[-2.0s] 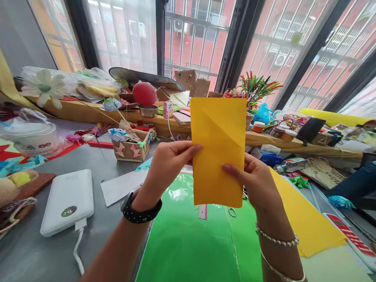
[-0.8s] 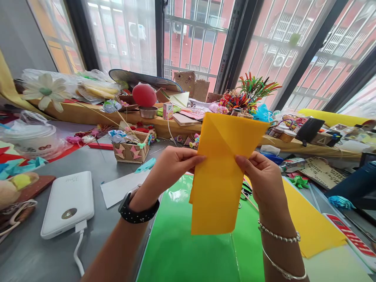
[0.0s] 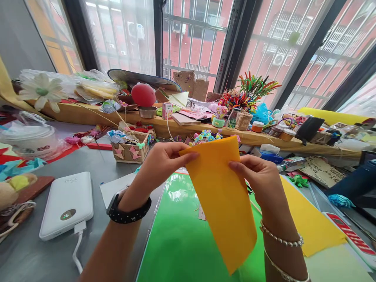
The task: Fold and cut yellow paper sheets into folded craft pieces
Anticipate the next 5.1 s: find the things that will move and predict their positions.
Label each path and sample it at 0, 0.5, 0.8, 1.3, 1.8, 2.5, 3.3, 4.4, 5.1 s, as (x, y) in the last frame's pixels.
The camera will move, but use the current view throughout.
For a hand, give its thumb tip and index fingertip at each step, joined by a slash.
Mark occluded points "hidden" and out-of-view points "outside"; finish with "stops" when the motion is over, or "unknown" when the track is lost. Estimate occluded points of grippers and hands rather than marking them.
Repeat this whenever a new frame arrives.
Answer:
folded yellow paper sheet: (223, 196) (222, 203) (214, 187) (180, 160) (211, 167) (212, 136) (221, 130) (247, 130) (230, 133)
left hand: (199, 154)/(198, 160) (207, 166)/(209, 167) (195, 154)/(195, 157) (168, 138)/(167, 137) (181, 140)/(180, 130) (199, 149)/(198, 150) (201, 155)/(200, 156) (217, 167)/(219, 166) (208, 159)/(208, 157)
right hand: (229, 164)/(231, 167) (215, 175)/(215, 180) (220, 170)/(218, 173) (248, 159)/(246, 162) (220, 166)/(218, 168) (233, 162)/(230, 158) (228, 166)/(226, 165) (258, 147)/(259, 151) (254, 150)/(250, 151)

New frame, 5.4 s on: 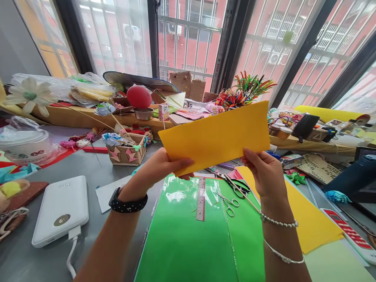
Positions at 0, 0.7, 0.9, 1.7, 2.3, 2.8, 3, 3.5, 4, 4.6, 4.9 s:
folded yellow paper sheet: (216, 139) (171, 145) (166, 132) (205, 130) (197, 170) (197, 163) (193, 156) (197, 168) (199, 174) (220, 167) (206, 176)
left hand: (193, 163)/(193, 163) (206, 153)/(207, 151) (198, 148)/(199, 146) (188, 145)/(189, 145) (194, 164)/(197, 163) (182, 160)/(185, 161) (167, 151)/(172, 153) (186, 162)/(189, 163) (193, 167)/(195, 168) (162, 150)/(163, 148) (199, 171)/(202, 164)
right hand: (243, 150)/(245, 152) (214, 156)/(213, 157) (235, 149)/(235, 150) (218, 161)/(218, 160) (204, 166)/(199, 159) (213, 163)/(207, 161) (227, 156)/(223, 153) (208, 165)/(205, 166) (210, 168)/(207, 169) (241, 161)/(239, 160) (217, 169)/(213, 170)

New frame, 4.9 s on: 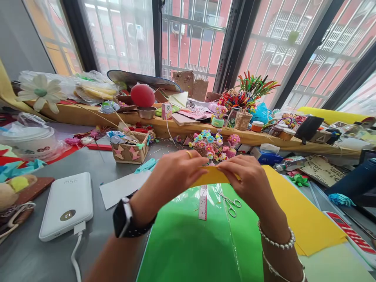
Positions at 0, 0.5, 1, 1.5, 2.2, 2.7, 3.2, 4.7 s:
folded yellow paper sheet: (210, 175) (204, 168) (205, 177) (207, 170) (217, 172) (207, 173) (200, 167) (199, 169)
left hand: (204, 170)/(206, 164) (190, 164)/(193, 165) (203, 174)/(201, 177) (186, 165)/(191, 166) (182, 155)/(185, 152) (199, 170)/(202, 171) (193, 164)/(194, 165) (189, 163)/(187, 165)
right hand: (221, 168)/(217, 170) (227, 166)/(224, 166) (206, 173)/(207, 175) (223, 167)/(223, 170) (230, 166)/(229, 169) (221, 168)/(217, 169) (237, 159)/(235, 156) (236, 166)/(229, 165)

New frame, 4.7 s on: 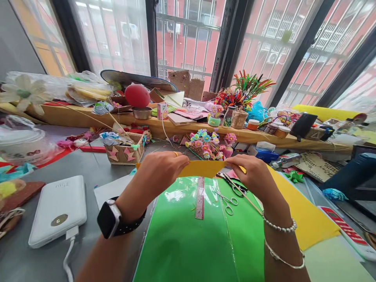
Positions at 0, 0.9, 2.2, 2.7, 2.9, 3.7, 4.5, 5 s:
folded yellow paper sheet: (194, 168) (216, 171) (205, 180) (214, 172) (222, 168) (188, 169) (222, 174) (211, 177)
left hand: (184, 163)/(183, 165) (179, 163)/(178, 167) (199, 174)/(196, 179) (178, 160)/(179, 162) (169, 152)/(168, 154) (184, 162)/(184, 164) (173, 159)/(176, 162) (201, 174)/(200, 177)
right hand: (231, 164)/(225, 164) (235, 162)/(231, 164) (206, 174)/(204, 170) (231, 165)/(226, 165) (236, 164)/(230, 164) (243, 158)/(239, 156) (237, 165)/(228, 165) (221, 169)/(215, 170)

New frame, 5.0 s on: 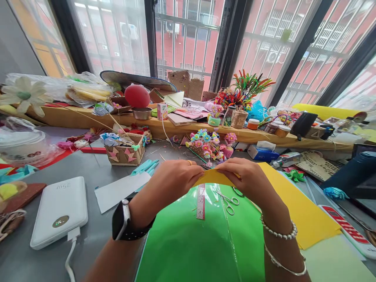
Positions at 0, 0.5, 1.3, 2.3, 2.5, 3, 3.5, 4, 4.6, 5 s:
folded yellow paper sheet: (211, 177) (193, 168) (216, 172) (190, 163) (199, 171) (204, 170) (199, 175) (196, 163) (200, 173) (203, 166)
left hand: (201, 175)/(201, 177) (182, 162)/(183, 165) (174, 156)/(175, 159) (175, 156)/(176, 157) (186, 166)/(188, 166) (175, 157)/(177, 159) (190, 160)/(191, 155) (184, 157)/(185, 158) (195, 166)/(196, 166) (177, 156)/(177, 161)
right hand: (222, 170)/(215, 171) (250, 156)/(246, 156) (229, 164)/(224, 165) (238, 157)/(234, 156) (215, 167)/(213, 159) (219, 164)/(214, 165) (210, 169)/(206, 169) (220, 160)/(215, 158) (206, 168)/(202, 164) (219, 162)/(213, 161)

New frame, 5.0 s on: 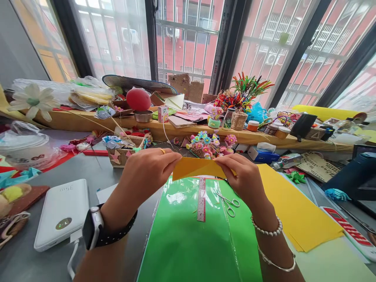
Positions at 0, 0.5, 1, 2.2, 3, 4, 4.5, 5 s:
folded yellow paper sheet: (203, 168) (203, 174) (192, 163) (211, 172) (195, 169) (204, 174) (212, 169) (201, 175)
left hand: (177, 159)/(177, 163) (197, 166)/(197, 166) (180, 158)/(180, 161) (175, 159)/(176, 159) (181, 163)/(182, 166) (183, 164)/(185, 165) (170, 152)/(173, 152) (191, 166)/(191, 168)
right hand: (219, 164)/(213, 163) (208, 169)/(202, 168) (232, 157)/(228, 154) (221, 163)/(218, 165) (226, 163)/(221, 162) (218, 167)/(213, 168) (225, 165)/(219, 165) (214, 169)/(208, 169)

